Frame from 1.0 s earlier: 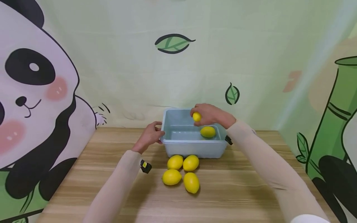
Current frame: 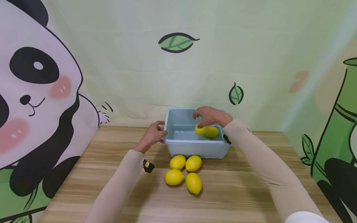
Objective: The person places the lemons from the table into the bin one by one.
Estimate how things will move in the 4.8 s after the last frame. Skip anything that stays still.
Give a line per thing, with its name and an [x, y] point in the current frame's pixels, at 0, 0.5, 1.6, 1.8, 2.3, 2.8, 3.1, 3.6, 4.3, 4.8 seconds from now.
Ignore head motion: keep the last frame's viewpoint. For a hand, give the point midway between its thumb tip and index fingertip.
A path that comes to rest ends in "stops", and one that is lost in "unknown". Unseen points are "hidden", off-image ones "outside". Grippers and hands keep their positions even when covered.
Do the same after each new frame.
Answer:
yellow lemon: [194, 183] [194, 183] [194, 183] [194, 183] [194, 183] [194, 183] [194, 184] [198, 183] [206, 174] [211, 159]
right hand: [193, 123] [193, 120] [198, 137] [198, 143] [191, 163] [187, 177] [188, 181] [191, 182] [198, 173] [202, 159]

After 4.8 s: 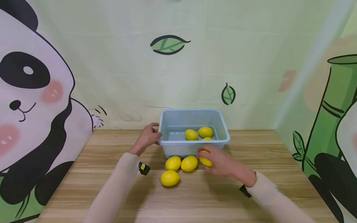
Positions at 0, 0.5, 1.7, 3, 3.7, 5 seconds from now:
yellow lemon: [206, 159] [210, 140] [198, 113] [196, 116] [197, 140] hidden
right hand: [197, 158] [199, 139] [191, 115] [190, 119] [191, 119] [191, 146]

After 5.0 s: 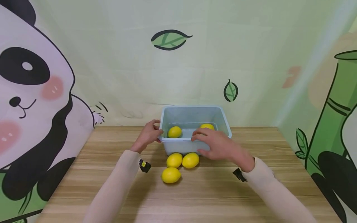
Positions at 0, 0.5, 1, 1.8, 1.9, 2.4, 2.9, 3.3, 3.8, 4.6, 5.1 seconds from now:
yellow lemon: [191, 160] [191, 160] [191, 160] [188, 162] [189, 162] [194, 170] [195, 172] [194, 167] [197, 157] [200, 137] [200, 121]
right hand: [192, 143] [189, 158] [185, 164] [183, 163] [183, 163] [186, 166] [189, 169] [188, 166] [190, 157] [192, 137] [192, 123]

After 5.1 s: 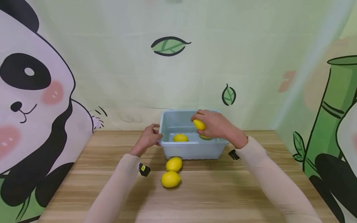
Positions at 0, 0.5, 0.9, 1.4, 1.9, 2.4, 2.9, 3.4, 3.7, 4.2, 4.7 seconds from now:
yellow lemon: [199, 125] [197, 117] [196, 116] [195, 115] [195, 118] [193, 133] stops
right hand: [192, 126] [190, 121] [189, 120] [188, 121] [189, 122] [189, 122] [189, 121] [191, 124] [198, 122] [212, 122] [218, 123]

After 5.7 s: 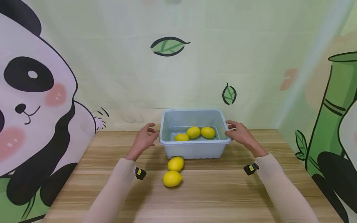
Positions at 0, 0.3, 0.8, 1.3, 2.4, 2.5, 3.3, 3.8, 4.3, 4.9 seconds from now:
yellow lemon: [172, 179] [172, 179] [172, 179] [172, 179] [175, 186] [175, 186] [176, 156] [175, 140] [177, 127] [181, 119]
left hand: [157, 127] [156, 129] [162, 142] [171, 158] [177, 182] [177, 182] [178, 154] [178, 139] [177, 128] [182, 121]

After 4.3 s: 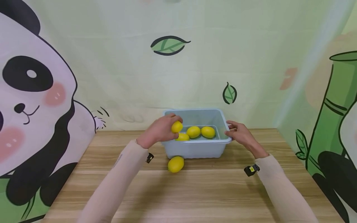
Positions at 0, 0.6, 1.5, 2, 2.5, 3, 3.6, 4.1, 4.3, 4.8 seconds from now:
yellow lemon: [177, 127] [181, 118] [182, 120] [174, 138] stops
left hand: [178, 128] [182, 120] [182, 121] [181, 119] [180, 119] [178, 126] [179, 145] [179, 158] [179, 160] [179, 162]

